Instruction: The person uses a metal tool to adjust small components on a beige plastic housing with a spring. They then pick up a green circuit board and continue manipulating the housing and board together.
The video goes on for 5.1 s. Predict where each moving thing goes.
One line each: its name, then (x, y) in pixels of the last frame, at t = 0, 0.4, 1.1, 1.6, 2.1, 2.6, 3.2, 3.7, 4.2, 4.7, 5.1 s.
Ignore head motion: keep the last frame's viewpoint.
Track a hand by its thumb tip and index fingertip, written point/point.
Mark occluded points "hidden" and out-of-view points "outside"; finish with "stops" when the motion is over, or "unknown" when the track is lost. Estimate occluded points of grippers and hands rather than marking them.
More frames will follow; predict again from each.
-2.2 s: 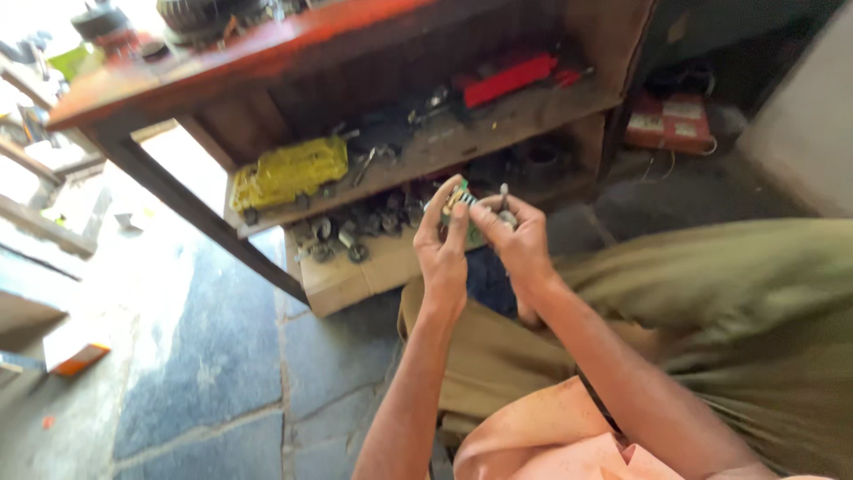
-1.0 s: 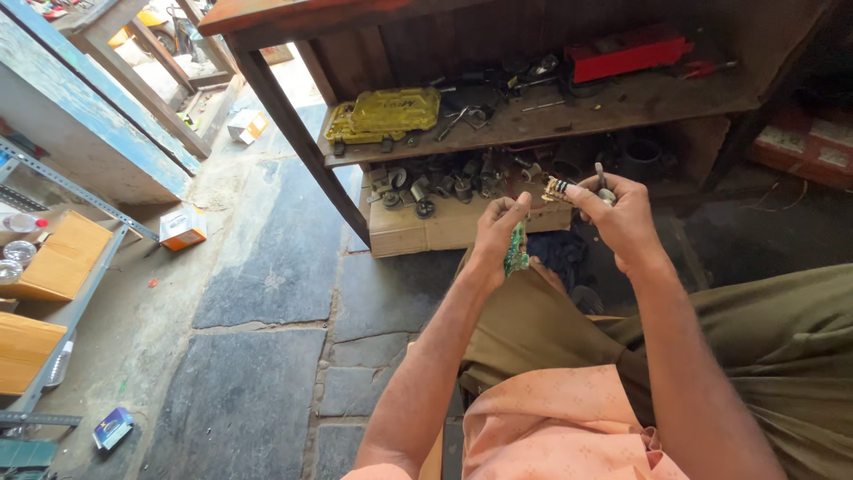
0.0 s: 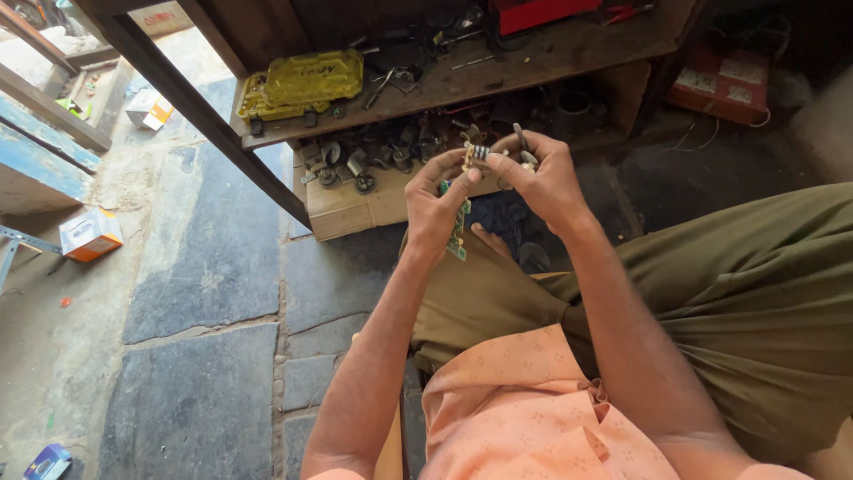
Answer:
beige plastic housing with black wheels: (476, 156) (463, 144) (472, 146) (477, 143) (471, 150) (465, 155) (465, 154) (466, 149) (433, 148) (419, 150) (413, 136)
green circuit board: (457, 227) (458, 222) (467, 225) (456, 223) (452, 218) (454, 223) (453, 223) (458, 227) (446, 218) (439, 212) (432, 201)
slim metal tweezers: (521, 140) (523, 141) (534, 145) (540, 141) (535, 142) (529, 143) (529, 143) (532, 142) (513, 215) (506, 184) (514, 141)
small metal coil part: (528, 161) (517, 167) (520, 167) (528, 162) (522, 165) (517, 166) (518, 166) (521, 164) (516, 175) (501, 152) (508, 109)
left hand: (476, 173)/(468, 153) (455, 161)/(452, 151) (470, 163)/(460, 148) (451, 158)/(447, 143) (446, 156)/(447, 149) (439, 159)/(445, 160) (435, 157)/(444, 161) (464, 165)/(458, 141) (430, 157)/(436, 151) (418, 155)/(423, 152) (407, 144)/(414, 142)
right hand: (492, 159)/(494, 155) (486, 153)/(495, 142) (490, 149)/(500, 137) (496, 147)/(503, 137) (488, 152)/(494, 141) (484, 153)/(490, 142) (485, 154)/(490, 142) (486, 152)/(492, 139) (530, 132)/(507, 155) (521, 133)/(504, 148) (530, 87)/(515, 107)

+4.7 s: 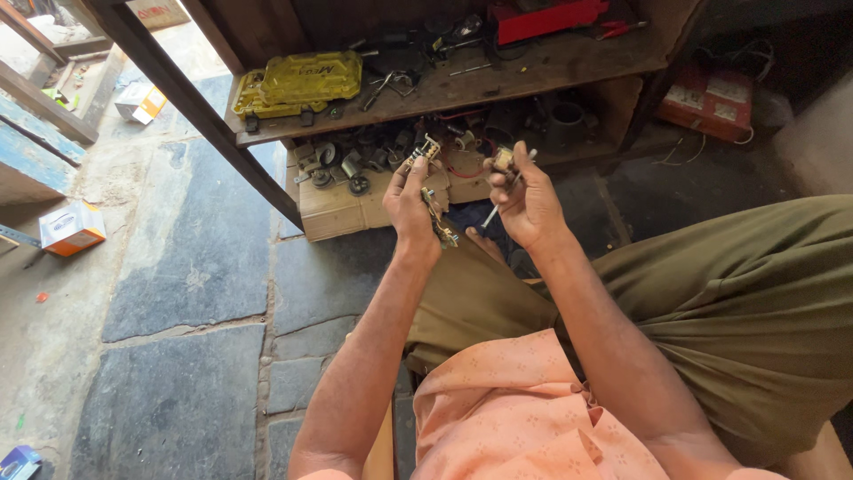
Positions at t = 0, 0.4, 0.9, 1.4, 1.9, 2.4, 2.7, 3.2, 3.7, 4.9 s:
beige plastic housing with black wheels: (421, 155) (415, 141) (409, 147) (422, 165) (430, 181) (446, 201) (444, 211) (449, 223) (455, 225) (455, 229)
green circuit board: (439, 217) (432, 206) (423, 209) (427, 224) (441, 241) (449, 270) (444, 283) (443, 292) (439, 301) (450, 300)
slim metal tweezers: (507, 192) (514, 150) (493, 226) (499, 144) (543, 154) (545, 229) (541, 231) (523, 216) (516, 220) (514, 222)
small metal coil part: (503, 160) (510, 118) (501, 204) hidden hidden hidden hidden hidden hidden hidden
left hand: (420, 160)/(425, 157) (409, 148)/(416, 146) (404, 155)/(411, 156) (417, 167)/(422, 168) (427, 186)/(429, 183) (446, 207)/(437, 193) (445, 224)/(428, 199) (448, 237)/(422, 217) (428, 227)/(428, 211) (427, 228)/(429, 226)
right hand: (523, 142)/(505, 156) (532, 97)/(517, 116) (518, 183)/(503, 200) (497, 113)/(494, 116) (566, 110)/(547, 118) (526, 196)/(520, 185) (511, 211)/(503, 193) (484, 221)/(481, 206) (475, 231)/(475, 217) (475, 233)/(475, 216)

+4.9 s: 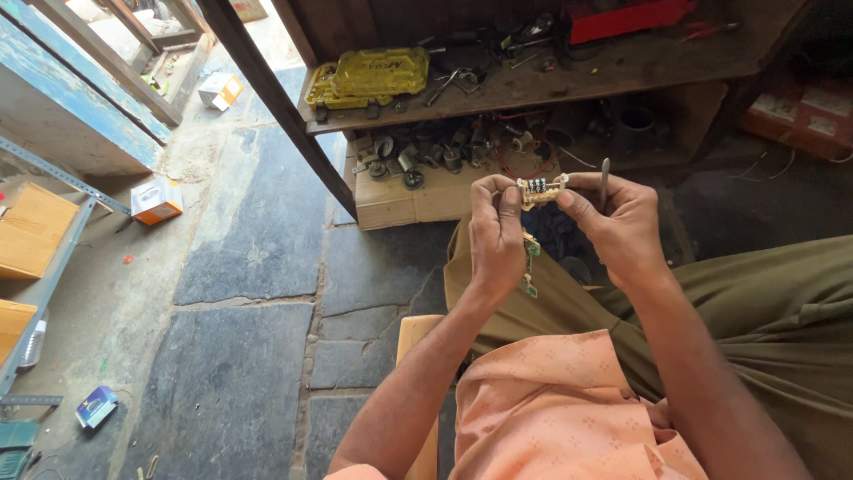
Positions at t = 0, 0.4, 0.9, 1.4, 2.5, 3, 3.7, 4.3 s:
beige plastic housing with black wheels: (540, 191) (540, 190) (544, 192) (544, 193) (552, 203) (554, 206) stops
green circuit board: (529, 261) (531, 251) (539, 247) (537, 246) (538, 255) (539, 261) stops
slim metal tweezers: (604, 187) (616, 180) (578, 194) (585, 198) (599, 204) (600, 210) (605, 213) (606, 215)
left hand: (513, 187)/(512, 187) (512, 189)/(507, 188) (521, 195)/(515, 191) (518, 193)/(512, 190) (524, 200)/(520, 194) (527, 203)/(524, 198) stops
right hand: (561, 196)/(560, 181) (576, 181)/(578, 161) (562, 196)/(572, 173) (561, 202)/(574, 178) (562, 210)/(580, 190) (568, 216)/(581, 195) (577, 220)/(579, 193) (571, 228)/(575, 199)

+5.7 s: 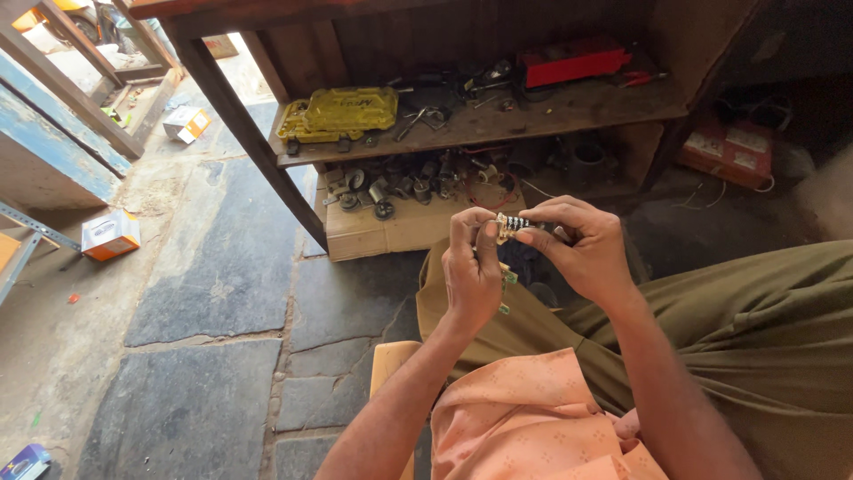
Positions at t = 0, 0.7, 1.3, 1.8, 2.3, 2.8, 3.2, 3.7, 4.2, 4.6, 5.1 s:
beige plastic housing with black wheels: (512, 227) (506, 215) (469, 207) (477, 214) (481, 218) (480, 217) (479, 217) (479, 220) (482, 218) (503, 220) (516, 221)
green circuit board: (507, 281) (499, 283) (474, 274) (479, 281) (482, 283) (481, 284) (481, 285) (480, 287) (483, 286) (499, 286) (508, 287)
slim metal tweezers: (557, 232) (567, 214) hidden hidden hidden hidden hidden hidden hidden (594, 246) (568, 229)
left hand: (491, 221)/(488, 216) (496, 223)/(480, 196) (459, 217)/(450, 197) (465, 219)/(457, 198) (469, 221)/(460, 201) (469, 224)/(460, 204) (469, 225)/(459, 205) (469, 224)/(460, 204) (471, 222)/(462, 201) (493, 229)/(475, 202) (512, 231)/(490, 197)
right hand: (522, 235)/(525, 214) (538, 205)/(524, 205) (684, 439)/(666, 418) (691, 424)/(683, 406) (679, 422)/(674, 406) (673, 419)/(671, 405) (673, 416)/(670, 402) (668, 406)/(667, 393) (674, 355)/(677, 344) (570, 220)/(577, 206) (534, 227)/(532, 209)

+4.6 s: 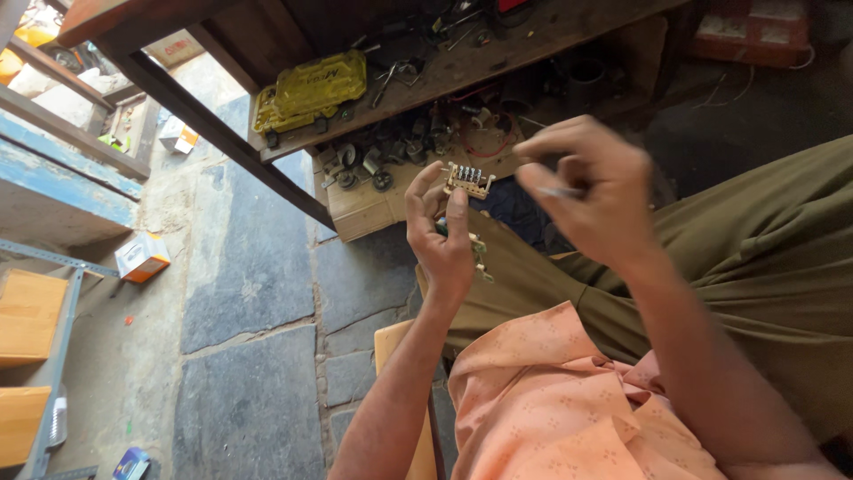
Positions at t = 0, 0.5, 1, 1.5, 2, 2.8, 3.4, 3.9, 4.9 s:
slim metal tweezers: (560, 193) (533, 178) (536, 168) (537, 166) (541, 169) (550, 163) (541, 169) (539, 182) (537, 186)
left hand: (458, 192)/(435, 166) (473, 193)/(443, 160) (467, 192)/(441, 159) (462, 190)/(443, 163) (467, 191)/(442, 166) (467, 188)/(453, 160) (453, 183)/(445, 157) (446, 180)/(441, 156) (450, 179)/(456, 167)
right hand: (529, 170)/(533, 153) (497, 183)/(493, 163) (496, 186)/(497, 173) (496, 181)/(494, 169) (489, 184)/(491, 154) (503, 172)/(493, 160) (493, 184)/(489, 169) (492, 197)/(485, 167) (501, 199)/(491, 171)

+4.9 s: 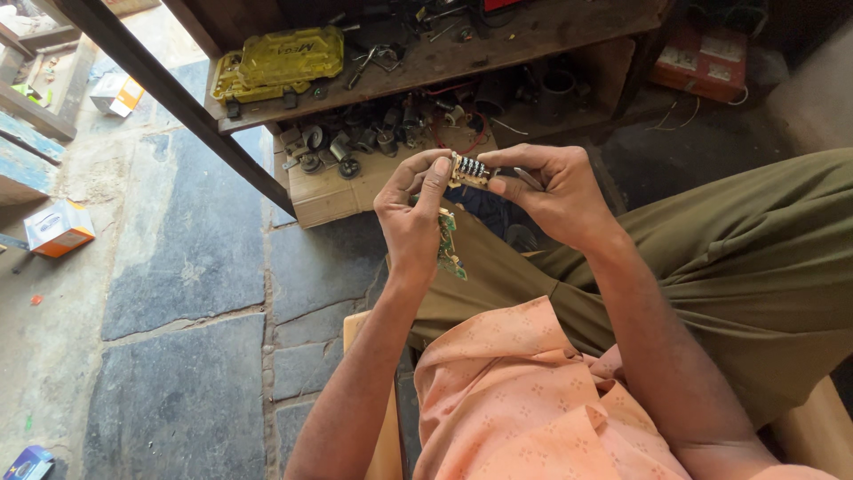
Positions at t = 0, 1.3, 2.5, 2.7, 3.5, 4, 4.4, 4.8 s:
beige plastic housing with black wheels: (469, 171) (470, 169) (467, 175) (463, 170) (470, 169) (474, 172) (468, 176) (444, 163)
green circuit board: (449, 243) (442, 221) (441, 220) (438, 218) (443, 218) (446, 222) (455, 237) (449, 248)
slim metal tweezers: (525, 177) (560, 169) (545, 175) (547, 168) (547, 163) (559, 149) (548, 164) (527, 138)
left hand: (442, 161)/(447, 151) (486, 190)/(440, 145) (487, 195)/(438, 157) (484, 189)/(433, 155) (489, 194)/(442, 155) (490, 196)/(449, 162) (467, 188)/(438, 157) (437, 170)/(427, 146)
right hand: (489, 187)/(482, 159) (498, 178)/(485, 153) (496, 182)/(483, 157) (499, 177)/(489, 151) (499, 174)/(496, 148) (506, 175)/(518, 121) (495, 181)/(505, 142) (506, 158)/(498, 163)

